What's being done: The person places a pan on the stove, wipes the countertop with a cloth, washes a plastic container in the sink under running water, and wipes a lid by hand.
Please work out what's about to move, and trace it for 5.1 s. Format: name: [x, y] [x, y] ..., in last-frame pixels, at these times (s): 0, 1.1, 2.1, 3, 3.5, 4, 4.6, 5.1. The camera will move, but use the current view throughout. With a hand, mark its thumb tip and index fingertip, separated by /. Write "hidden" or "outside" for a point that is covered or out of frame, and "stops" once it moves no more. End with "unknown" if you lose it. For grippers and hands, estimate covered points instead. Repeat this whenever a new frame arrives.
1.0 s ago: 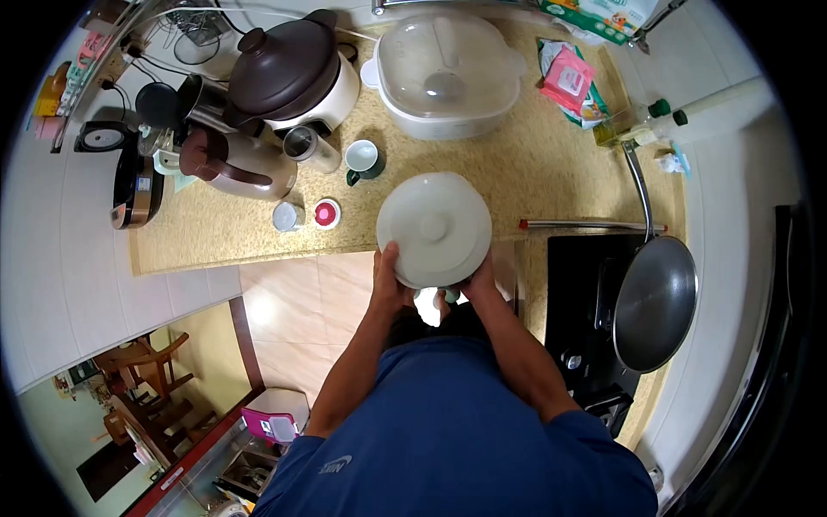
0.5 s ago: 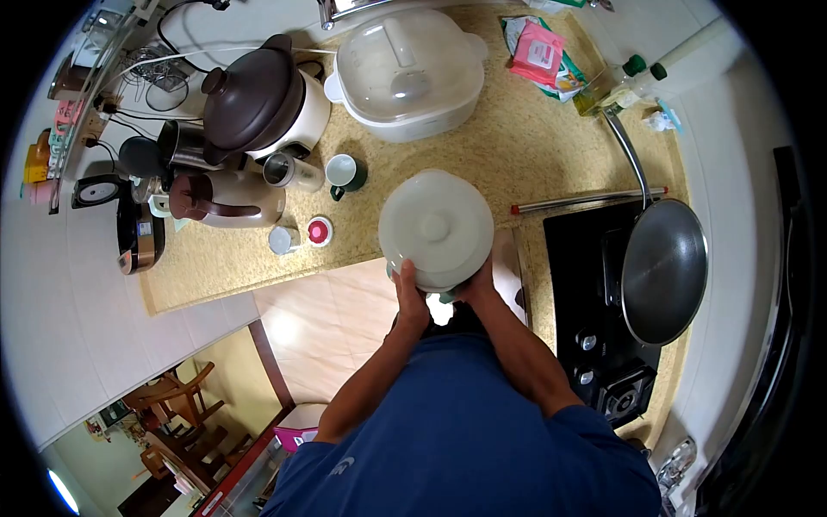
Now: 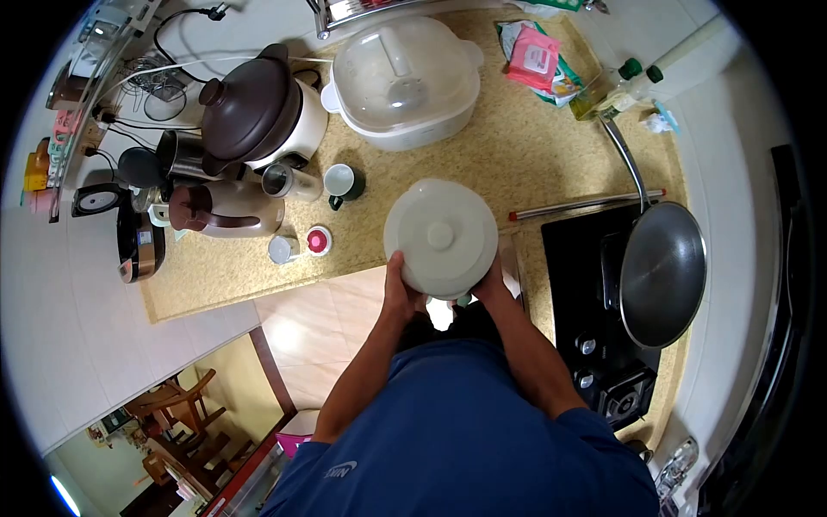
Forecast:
round container with white lid: [441, 238] [448, 234] [447, 233] [450, 240] [445, 234] [429, 218] [430, 187] [433, 177]
left hand: [394, 251]/[415, 244] [436, 274]/[446, 267] [377, 252]/[380, 252] [450, 183]/[456, 200] [421, 176]/[437, 190] [378, 179]/[407, 190] [358, 165]/[393, 160] [353, 167]/[387, 156]
right hand: [489, 235]/[463, 229] [490, 240]/[467, 225] [491, 238]/[470, 226] [491, 273]/[484, 252] [502, 258]/[488, 236] [493, 222]/[474, 206] [471, 169]/[445, 158] [499, 161]/[472, 154]

